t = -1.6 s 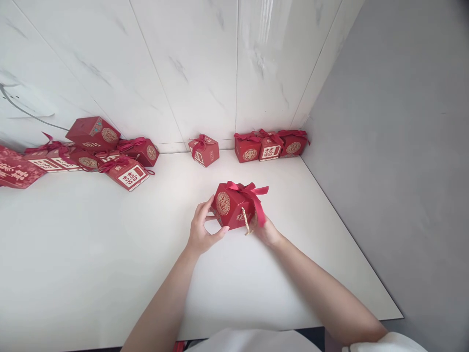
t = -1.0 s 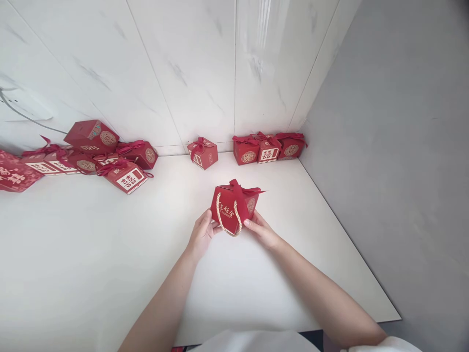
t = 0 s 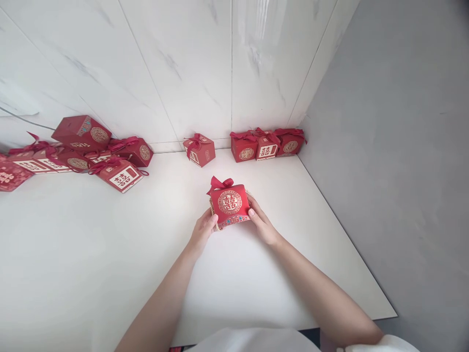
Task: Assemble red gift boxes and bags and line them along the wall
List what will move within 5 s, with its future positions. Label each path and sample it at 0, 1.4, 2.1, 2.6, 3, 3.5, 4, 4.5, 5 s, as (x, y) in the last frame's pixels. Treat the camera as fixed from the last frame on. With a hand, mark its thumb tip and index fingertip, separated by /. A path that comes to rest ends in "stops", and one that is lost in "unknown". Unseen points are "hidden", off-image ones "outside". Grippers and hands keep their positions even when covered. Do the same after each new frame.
red gift box with gold cord handles: (230, 204) (230, 197) (230, 197) (224, 199) (216, 198) (212, 199) stops
left hand: (217, 215)/(224, 206) (216, 215)/(215, 201) (212, 215)/(215, 203) (214, 216)/(211, 201) (215, 218)/(206, 196) (201, 212)/(205, 198) (208, 213)/(201, 197) (205, 211)/(201, 198) (201, 208)/(207, 204)
right hand: (249, 209)/(242, 192) (244, 212)/(243, 193) (244, 213)/(241, 192) (239, 221)/(242, 194) (234, 234)/(232, 207) (233, 239)/(226, 213) (238, 227)/(241, 202) (231, 241)/(221, 220) (221, 268)/(210, 235)

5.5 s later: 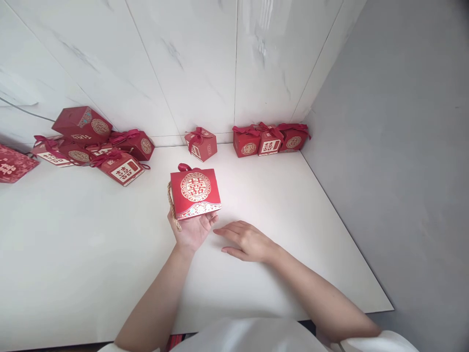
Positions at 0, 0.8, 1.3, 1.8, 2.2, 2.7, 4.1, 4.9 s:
red gift box with gold cord handles: (195, 193) (226, 210) (251, 185) (256, 185) (256, 186) (236, 197) (235, 208) (231, 206)
left hand: (173, 204)/(203, 197) (204, 210)/(214, 191) (211, 205)/(211, 201) (213, 206)/(215, 205) (213, 207)/(215, 206) (213, 211)/(221, 212) (193, 202)/(189, 211) (171, 200)/(171, 204)
right hand: (225, 252)/(215, 234) (241, 220)/(238, 191) (269, 190)/(251, 189) (271, 193)/(252, 190) (271, 193)/(250, 189) (257, 199)/(243, 197) (281, 189)/(283, 190) (300, 191)/(295, 185)

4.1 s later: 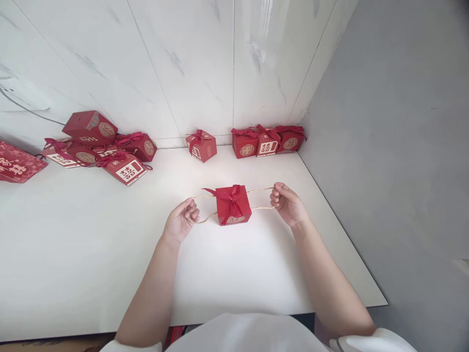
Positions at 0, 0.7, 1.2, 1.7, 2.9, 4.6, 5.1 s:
red gift box with gold cord handles: (233, 205) (229, 203) (229, 204) (229, 204) (224, 200) hidden hidden
left hand: (193, 200)/(189, 208) (172, 198)/(172, 202) (199, 206)/(198, 188) unknown
right hand: (276, 187)/(278, 188) (294, 188)/(289, 183) (255, 199)/(258, 181) (232, 218)/(244, 187) (237, 221)/(247, 186) (268, 199)/(269, 198) (266, 203)/(267, 201)

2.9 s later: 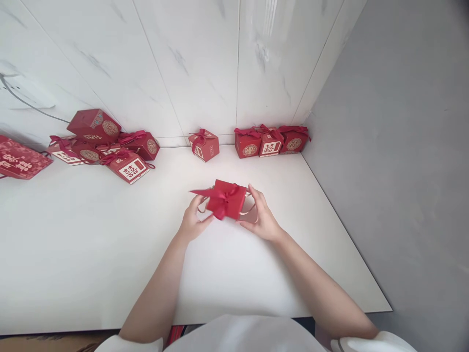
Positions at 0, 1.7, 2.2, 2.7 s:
red gift box with gold cord handles: (226, 199) hidden hidden outside
right hand: (238, 221)/(249, 186) (270, 200)/(271, 198) (268, 204)/(269, 202) (270, 205)/(270, 202)

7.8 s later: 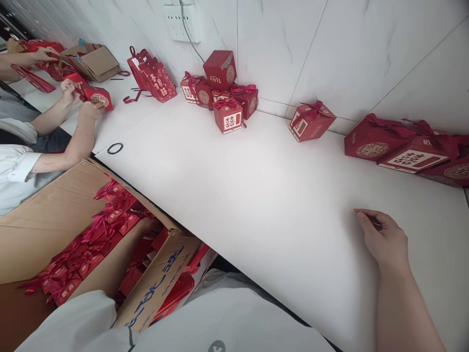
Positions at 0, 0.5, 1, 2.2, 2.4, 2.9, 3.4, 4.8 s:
red gift box with red cord handles: (453, 164) (453, 164) (453, 164) (453, 164) (465, 148) outside hidden (316, 219)

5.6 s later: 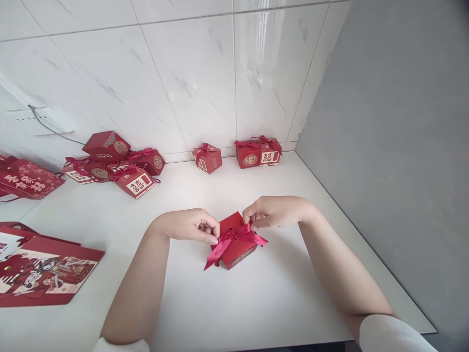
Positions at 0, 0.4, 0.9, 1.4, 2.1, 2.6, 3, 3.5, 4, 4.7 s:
red gift box with red cord handles: (235, 242) (235, 242) (235, 230) (236, 233) (235, 237) (233, 227) (234, 227) (234, 226) (234, 226) (237, 214)
left hand: (218, 244)/(211, 246) (218, 248)/(207, 243) (227, 222)/(218, 230) (222, 238)/(213, 235) (218, 232)/(208, 233) (221, 219)/(210, 226) (221, 220)/(210, 226) (223, 217)/(217, 218) (220, 227)/(213, 230) (238, 242)/(240, 193)
right hand: (256, 229)/(254, 233) (250, 229)/(258, 234) (251, 217)/(263, 222) (251, 222)/(259, 225) (252, 222)/(262, 226) (251, 214)/(255, 223) (251, 215)/(258, 221) (250, 204)/(245, 208) (243, 208)/(232, 210) (251, 226)/(241, 182)

